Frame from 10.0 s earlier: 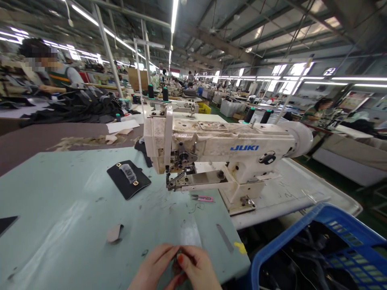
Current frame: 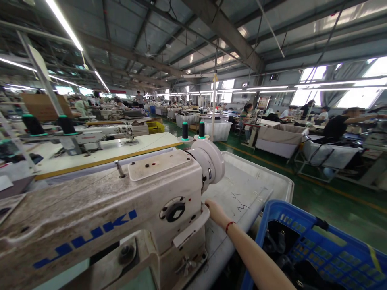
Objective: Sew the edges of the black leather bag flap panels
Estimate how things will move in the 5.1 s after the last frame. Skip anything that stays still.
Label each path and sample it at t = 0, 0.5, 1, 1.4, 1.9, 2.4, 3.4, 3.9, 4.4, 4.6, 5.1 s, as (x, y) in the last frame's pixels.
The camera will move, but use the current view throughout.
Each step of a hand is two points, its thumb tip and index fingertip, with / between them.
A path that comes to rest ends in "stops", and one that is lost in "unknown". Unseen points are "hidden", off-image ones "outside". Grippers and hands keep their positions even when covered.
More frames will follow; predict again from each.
bobbin wound with black thread: hidden hidden hidden hidden hidden hidden (209, 247) (214, 287) outside hidden hidden

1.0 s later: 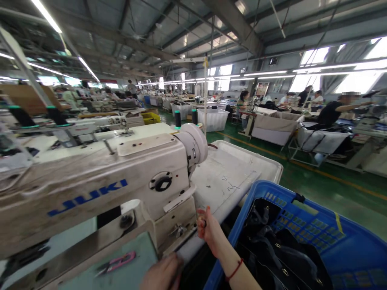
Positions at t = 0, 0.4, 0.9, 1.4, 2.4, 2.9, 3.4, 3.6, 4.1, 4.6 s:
pink thread snips: (117, 263) (117, 263) (117, 263) hidden hidden hidden outside outside outside outside
bobbin wound with black thread: hidden hidden hidden hidden (197, 216) (199, 242) outside outside hidden hidden

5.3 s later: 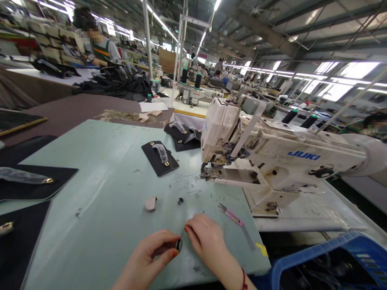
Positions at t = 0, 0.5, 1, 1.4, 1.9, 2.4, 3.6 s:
bobbin wound with black thread: (178, 244) (177, 229) (181, 201) (180, 202) (182, 207) (175, 238) (171, 257)
small dark bobbin case: (180, 201) (180, 201) hidden hidden hidden (176, 239) (173, 258)
left hand: (176, 247)/(180, 243) (177, 233)/(180, 230) (181, 204)/(182, 204) (181, 201)/(183, 204) (184, 206)/(183, 206) (177, 238)/(179, 226) (176, 257)/(177, 253)
right hand: (187, 233)/(185, 236) (184, 224)/(182, 228) (185, 211)/(182, 214) (185, 209)/(183, 213) (188, 213)/(186, 219) (192, 232)/(186, 237) (192, 232)/(189, 240)

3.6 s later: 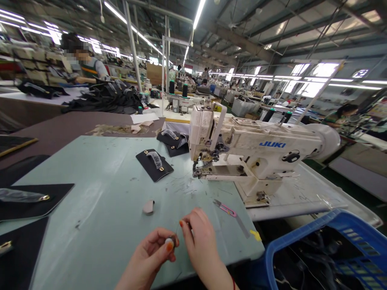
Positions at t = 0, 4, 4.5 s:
left hand: (174, 240)/(175, 240) (182, 177)/(181, 185) (183, 174)/(181, 182)

